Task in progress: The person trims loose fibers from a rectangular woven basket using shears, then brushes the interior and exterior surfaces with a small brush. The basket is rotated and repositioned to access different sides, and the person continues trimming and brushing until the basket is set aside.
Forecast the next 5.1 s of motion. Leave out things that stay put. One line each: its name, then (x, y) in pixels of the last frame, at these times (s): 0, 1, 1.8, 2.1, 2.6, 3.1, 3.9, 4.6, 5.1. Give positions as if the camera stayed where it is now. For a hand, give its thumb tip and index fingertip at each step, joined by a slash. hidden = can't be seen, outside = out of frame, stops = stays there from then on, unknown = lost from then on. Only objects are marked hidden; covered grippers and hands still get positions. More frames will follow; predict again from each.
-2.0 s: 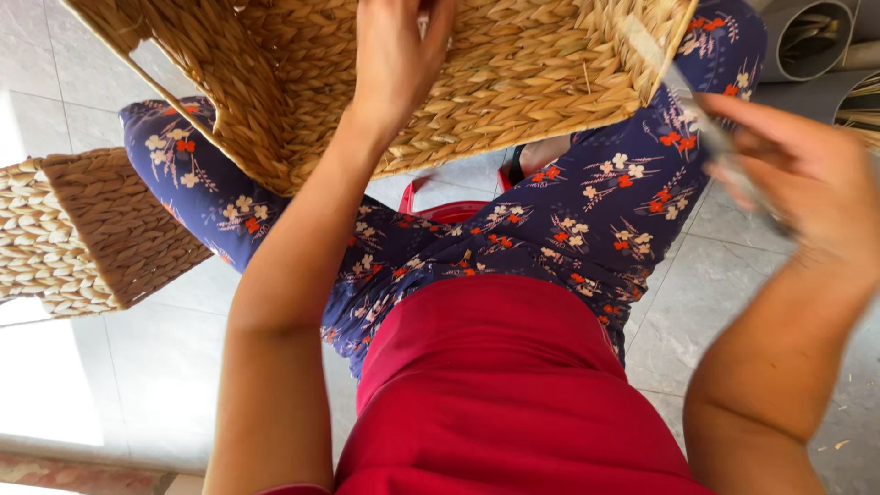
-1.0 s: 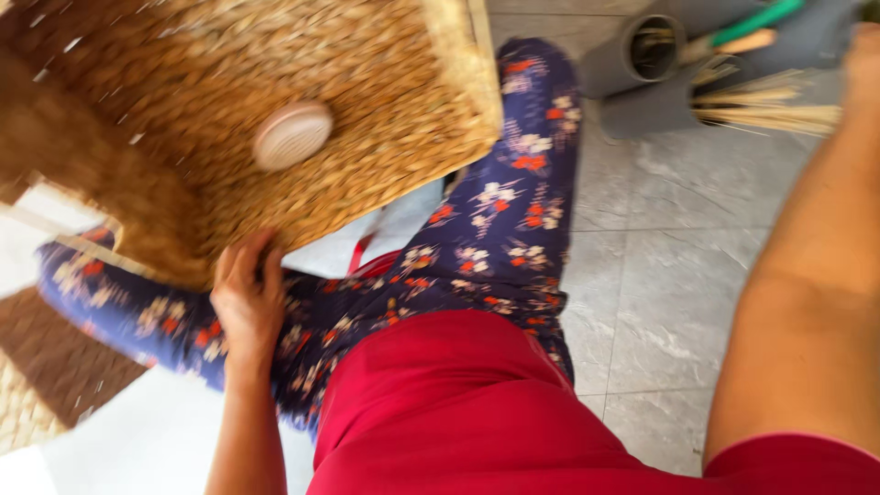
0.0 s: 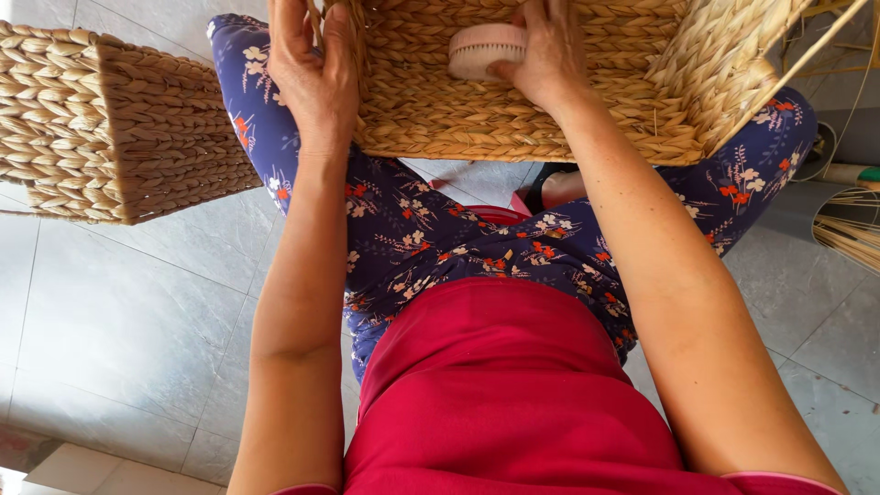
large rectangular woven basket: (536, 69) (526, 66) (518, 72) (520, 79) (507, 69) (512, 58) (520, 64) (517, 41) (542, 44)
small pink oval brush: (490, 51) (397, 91) (546, 106) (527, 118) (651, 118) (529, 105) (634, 99) (588, 196) (587, 183)
thin loose fiber strand: (656, 127) (656, 127) (656, 127) (656, 127) (656, 127) (656, 127) hidden hidden (648, 65)
left hand: (336, 8)/outside (324, 34)/(329, 8) (323, 30)/(327, 7) (327, 33)/(330, 9) (327, 25)/(329, 6) (332, 26)/(330, 4) (330, 12)/outside (671, 123)/(643, 100) (666, 21)/(661, 33)
right hand: (495, 70)/(517, 23) (389, 99)/(413, 68) (533, 120)/(538, 80) (511, 138)/(521, 126) (615, 138)/(642, 101) (513, 115)/(518, 94) (605, 119)/(636, 76) (566, 211)/(602, 163) (571, 215)/(607, 159)

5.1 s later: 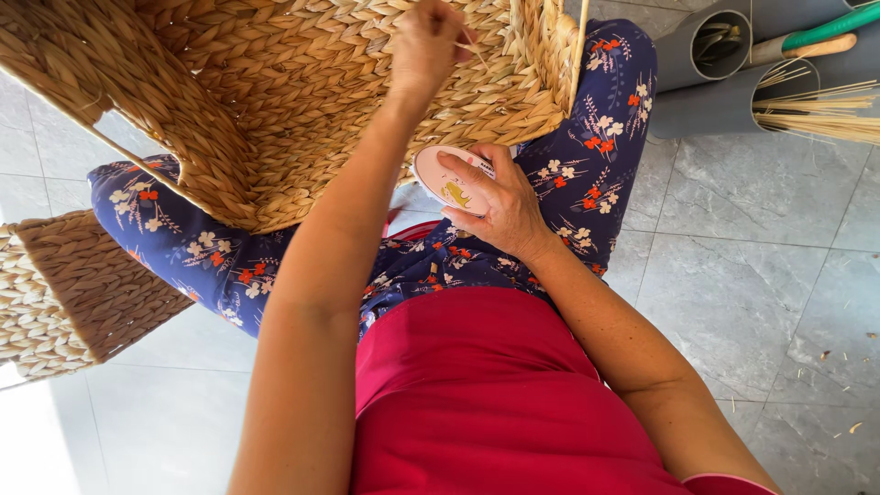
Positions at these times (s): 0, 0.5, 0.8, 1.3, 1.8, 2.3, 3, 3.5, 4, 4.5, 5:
large rectangular woven basket: (316, 96) (316, 96) (329, 98) (363, 112) (351, 111) (334, 113) hidden hidden (337, 29) (359, 75) (351, 89)
small pink oval brush: (454, 180) (436, 158) (320, 163) (291, 158) (387, 106) (484, 84) (576, 70) (446, 126) (442, 130) (320, 144) (308, 135)
thin loose fiber strand: (472, 51) (381, 276) (381, 276) hidden hidden hidden hidden hidden hidden hidden hidden
left hand: (463, 9)/(468, 20) (306, 228)/(303, 212) (161, 159)/(104, 127) (165, 154)/(117, 127) (163, 153)/(117, 127) (159, 148)/(115, 123) unknown
right hand: (448, 215)/(444, 157) (422, 193)/(424, 130) (328, 183)/(320, 153) (298, 173)/(297, 141) (377, 93)/(387, 100) (461, 109)/(465, 70) (568, 86)/(595, 21) (440, 143)/(452, 90) (433, 142)/(447, 94) (335, 166)/(315, 116) (310, 157)/(308, 109)

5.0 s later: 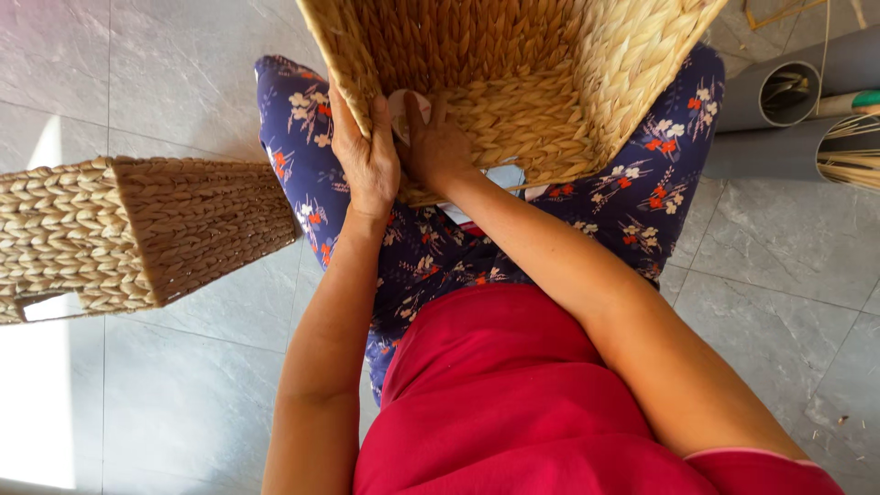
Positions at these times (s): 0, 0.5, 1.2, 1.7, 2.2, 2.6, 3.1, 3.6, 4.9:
large rectangular woven basket: (495, 69) (491, 81) (490, 80) (499, 41) outside (470, 1) outside outside (513, 10)
small pink oval brush: (408, 115) (418, 132) (445, 144) (414, 119) (473, 93) (523, 68) (531, 70) (531, 77) (429, 137)
left hand: (379, 95)/(337, 57) (378, 97)/(332, 59) (381, 99)/(342, 59) (381, 94)/(340, 52) (398, 81)/(344, 28) (395, 74)/(330, 15) outside/(561, 470) unknown
right hand: (406, 137)/(414, 91) (413, 144)/(440, 108) (443, 174)/(450, 120) (411, 142)/(419, 100) (466, 108)/(481, 65) (501, 87)/(522, 39) (512, 82)/(533, 37) (510, 92)/(543, 46) (431, 172)/(439, 111)

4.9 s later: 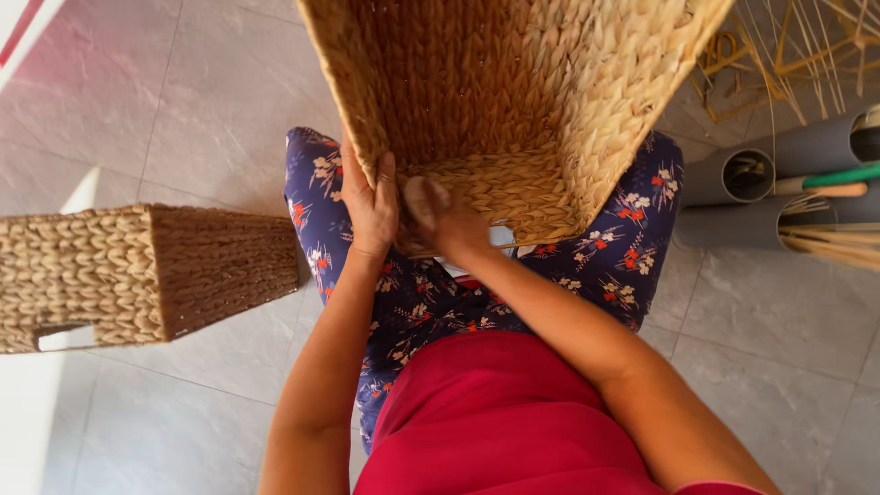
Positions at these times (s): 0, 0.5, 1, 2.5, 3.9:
large rectangular woven basket: (495, 103) (479, 92) (460, 79) (542, 170) (518, 188)
small pink oval brush: (425, 202) (528, 178) (631, 109) (356, 102) (516, 174)
right hand: (425, 233)/(435, 181) (512, 203)/(538, 158) (618, 146)/(642, 82) (381, 126)/(372, 69) (504, 197)/(510, 160)

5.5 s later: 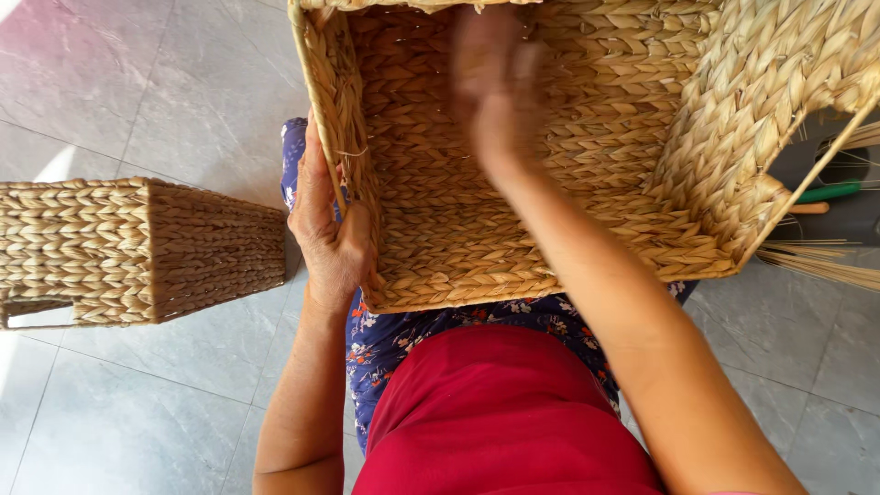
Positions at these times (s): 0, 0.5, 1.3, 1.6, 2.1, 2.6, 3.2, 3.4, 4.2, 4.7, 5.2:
large rectangular woven basket: (550, 138) (534, 138) (538, 146) (539, 147) (527, 143) (525, 138) (544, 136) (542, 132) (533, 132) (530, 140) (527, 153)
small pink oval brush: (481, 55) (678, 44) (645, 104) (532, 137) (635, 139) (578, 38) (431, 50) (600, 26) (586, 41) (399, 148) (493, 149)
left hand: (344, 201)/(319, 120) (348, 192)/(318, 123) (340, 201)/(314, 122) (341, 196)/(308, 117) (331, 212)/(292, 131) (330, 218)/(290, 127) (334, 214)/(290, 130) (337, 209)/(303, 129) (339, 200)/(310, 128) (338, 205)/(306, 126) (340, 193)/(307, 124)
right hand: (485, 77)/(513, 20) (627, 73)/(722, 12) (596, 138)/(676, 69) (521, 172)/(562, 102) (594, 177)/(645, 108) (565, 87)/(618, 21) (431, 84)/(449, 11) (573, 64)/(638, 3) (547, 79)/(614, 4) (404, 185)/(412, 106) (485, 150)/(514, 126)

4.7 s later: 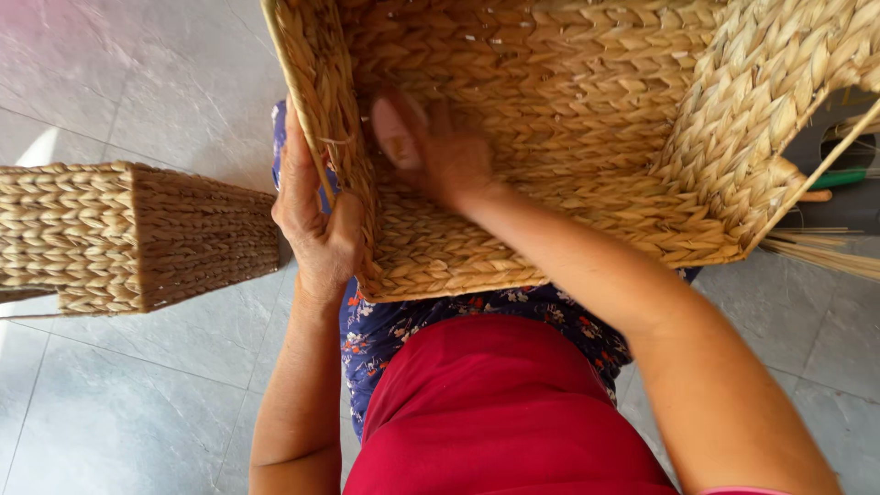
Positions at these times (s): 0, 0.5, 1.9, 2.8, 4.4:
large rectangular woven basket: (536, 124) (533, 137) (489, 128) (464, 130) hidden
small pink oval brush: (397, 132) (494, 133) (595, 112) outside hidden
left hand: (336, 191)/(302, 108) (339, 178)/(304, 105) (301, 203)/(246, 121) (286, 212)/(198, 119) unknown
right hand: (402, 170)/(412, 88) (487, 135)/(516, 109) (553, 152)/(631, 63) (864, 181)/outside (825, 221)/(860, 209)

